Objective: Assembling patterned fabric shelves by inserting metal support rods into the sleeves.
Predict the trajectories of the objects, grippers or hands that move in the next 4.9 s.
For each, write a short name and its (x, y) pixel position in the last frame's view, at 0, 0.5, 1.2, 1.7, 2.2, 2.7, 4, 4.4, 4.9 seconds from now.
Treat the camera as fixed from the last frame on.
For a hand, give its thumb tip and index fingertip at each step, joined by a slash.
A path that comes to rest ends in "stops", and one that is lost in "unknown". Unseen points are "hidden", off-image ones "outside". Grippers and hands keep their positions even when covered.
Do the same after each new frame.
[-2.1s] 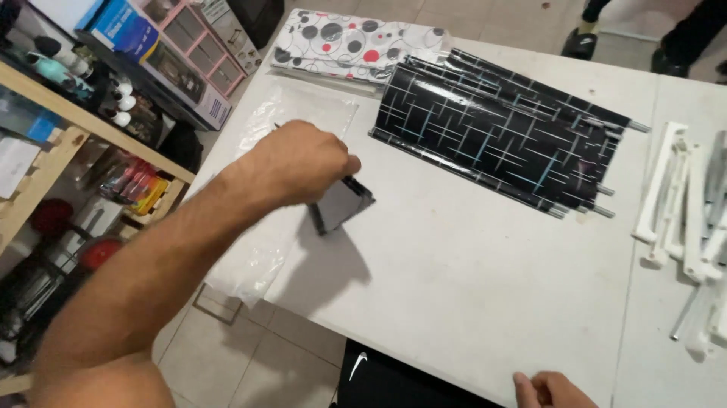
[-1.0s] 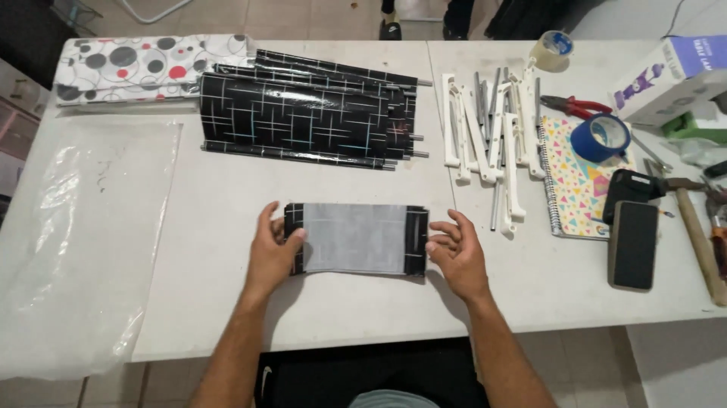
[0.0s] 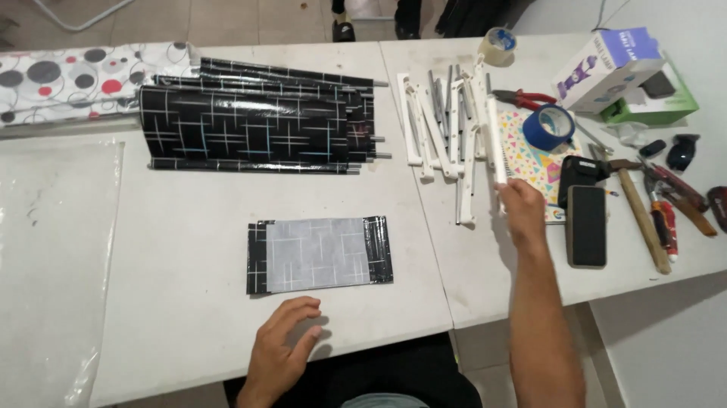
stack of small grey and black fabric panels: (319, 255) (315, 257) (317, 260) (317, 260) (317, 260) (317, 260) (324, 299) (323, 303) (315, 297)
small grey fabric panel with black sleeves: (319, 255) (315, 257) (317, 260) (317, 260) (317, 260) (317, 260) (324, 299) (323, 303) (315, 295)
white plastic bracket: (496, 145) (479, 203) (491, 191) stops
short grey metal rod: (433, 93) (433, 93) (433, 93) (433, 93) (419, 100) (419, 96) (420, 222) (414, 224) (380, 241)
short grey metal rod: hidden hidden hidden hidden hidden hidden (447, 226) (444, 227) (411, 243)
left hand: (319, 328)/(321, 316) (388, 273)/(384, 240) (398, 267)/(391, 238) (395, 269)/(390, 239) (395, 268)/(390, 239) (395, 268)/(390, 240) (352, 257)/(360, 228) (349, 251)/(361, 237) (330, 245)/(334, 223)
right hand: (500, 186)/(497, 192) (493, 244)/(501, 228) (424, 167)/(428, 153) (440, 128)/(440, 122) (434, 118)/(437, 117) (435, 122)/(439, 127) (428, 245)/(421, 246) (426, 247)/(420, 249) (411, 251)/(402, 255)

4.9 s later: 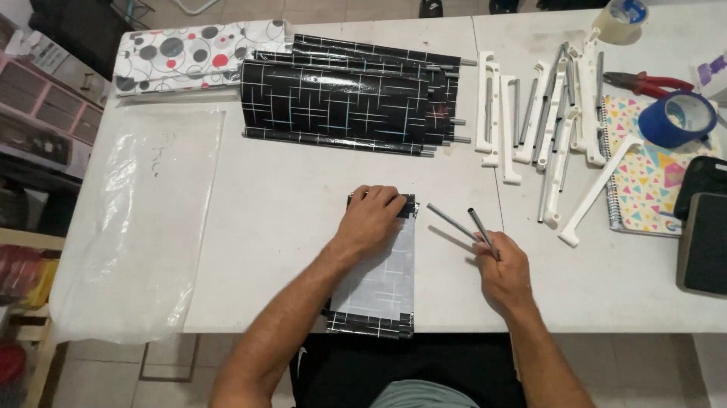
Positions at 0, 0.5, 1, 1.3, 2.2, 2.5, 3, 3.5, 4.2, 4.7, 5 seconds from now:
stack of small grey and black fabric panels: (377, 272) (380, 272) (383, 271) (384, 271) (385, 274) (383, 274) (383, 274) (383, 277) (393, 277) (380, 267) (380, 267)
small grey fabric panel with black sleeves: (377, 270) (380, 270) (381, 269) (382, 270) (379, 270) (378, 271) (378, 272) (376, 275) (395, 271) (385, 254) (379, 249)
short grey metal rod: (453, 223) (444, 221) (443, 227) (440, 225) (433, 220) (430, 219) (430, 223) (436, 224) (446, 218) (392, 191) (387, 188)
short grey metal rod: (483, 232) (468, 225) (467, 230) (469, 230) (458, 222) (453, 224) (443, 225) (448, 215) (475, 186) (492, 201) (499, 234)
left hand: (397, 224)/(404, 203) (403, 226)/(403, 204) (404, 221)/(404, 205) (405, 225)/(405, 206) (397, 222)/(405, 204) (396, 220)/(403, 203) (397, 219)/(402, 205) (405, 223)/(411, 210) (433, 215)/(439, 212) (410, 190)/(415, 180) (402, 318)/(407, 293)
right hand: (482, 240)/(471, 243) (479, 236)/(470, 240) (477, 243)/(467, 242) (474, 235)/(464, 237) (463, 228)/(455, 229) (466, 231)/(457, 228) (466, 239)/(456, 239) (461, 228)/(454, 225) (460, 208)/(455, 194) (479, 219)/(475, 227) (500, 257)/(488, 254)

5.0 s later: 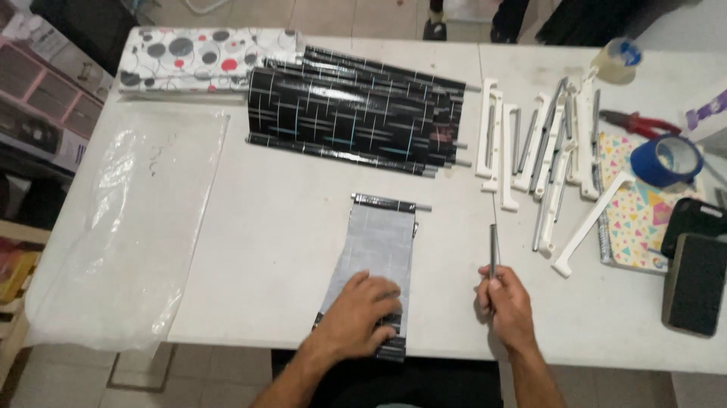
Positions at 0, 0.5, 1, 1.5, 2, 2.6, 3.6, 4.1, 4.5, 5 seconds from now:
small grey fabric panel with black sleeves: (374, 263) (375, 262) (373, 258) (375, 260) (374, 259) (372, 257) (372, 254) (375, 256) (380, 250) (326, 222)
short grey metal rod: (391, 204) (391, 204) (391, 204) (391, 204) (391, 204) (391, 204) (391, 204) (391, 204) (391, 204) (358, 198)
short grey metal rod: (493, 256) (454, 276) (448, 334) (440, 328) (444, 316) (431, 345) (426, 336) (417, 320) (377, 300) (309, 257)
left hand: (393, 334)/(399, 309) (393, 331)/(397, 311) (391, 322)/(392, 308) (391, 333)/(396, 307) (394, 335)/(392, 307) (390, 328)/(392, 305) (391, 318)/(390, 303) (392, 321)/(393, 305) (393, 311)/(397, 304) (329, 267)/(331, 258)
right hand: (492, 279)/(480, 275) (459, 291)/(451, 276) (458, 338)/(452, 325) (449, 333)/(445, 326) (452, 329)/(448, 321) (439, 348)/(433, 333) (440, 346)/(430, 328) (430, 325)/(421, 322) (396, 302)/(390, 299) (428, 289)/(421, 284)

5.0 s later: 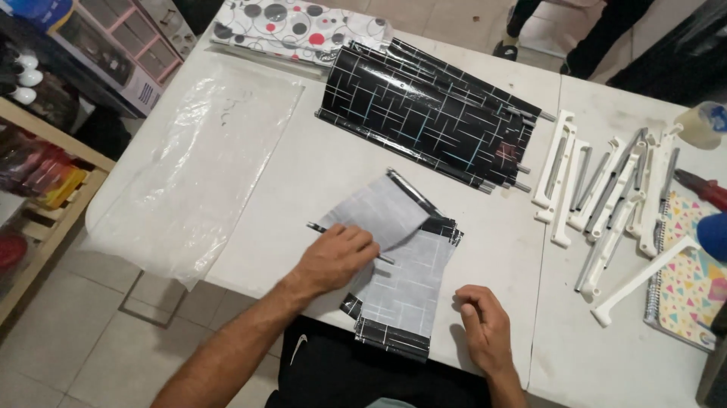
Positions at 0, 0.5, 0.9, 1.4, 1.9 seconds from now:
small grey fabric panel with black sleeves: (375, 213) (302, 217) (302, 207) (292, 207) (292, 207)
short grey metal rod: (416, 197) (310, 166) (323, 159) stops
short grey metal rod: (351, 243) (297, 280) (281, 263) (271, 259) (271, 259)
left hand: (370, 257)/(374, 248) (316, 280)/(308, 254) (319, 263)/(316, 225) (390, 314)/(386, 279) (387, 320)/(383, 283)
right hand: (466, 303)/(457, 297) (462, 302)/(456, 298) (494, 324)/(504, 301) (504, 345)/(540, 320) (500, 338)/(526, 320)

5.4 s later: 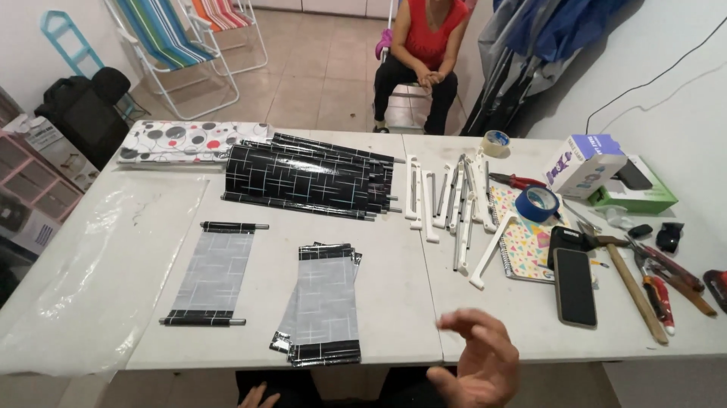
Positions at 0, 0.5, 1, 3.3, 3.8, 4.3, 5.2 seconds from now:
right hand: (431, 371)/(477, 329) (415, 351)/(429, 362) (335, 383)/(326, 373) (456, 314)/(472, 291) unknown

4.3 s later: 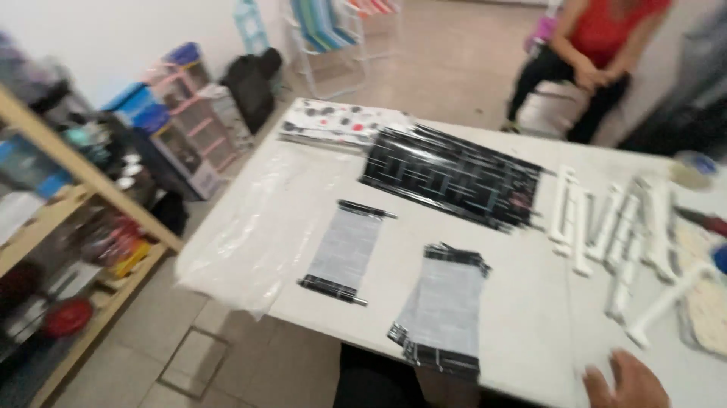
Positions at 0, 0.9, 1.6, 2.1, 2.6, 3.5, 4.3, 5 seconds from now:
pair of short grey metal rods: hidden (609, 207) (603, 223) (529, 298) (520, 281) (506, 256) (499, 289) (494, 288)
left hand: outside (426, 331)/(418, 298) (428, 331)/(421, 299) (459, 270)/(458, 251) (460, 265)/(466, 256) (455, 261)/(464, 260) (460, 259)/(462, 261) (462, 259)/(462, 262)
right hand: (590, 371)/(619, 351) (593, 221)/(583, 221) (590, 234)/(594, 242) (532, 326)/(527, 311) (529, 302)/(527, 291) (530, 256)/(518, 257) (497, 315)/(494, 302) (492, 314)/(488, 301)

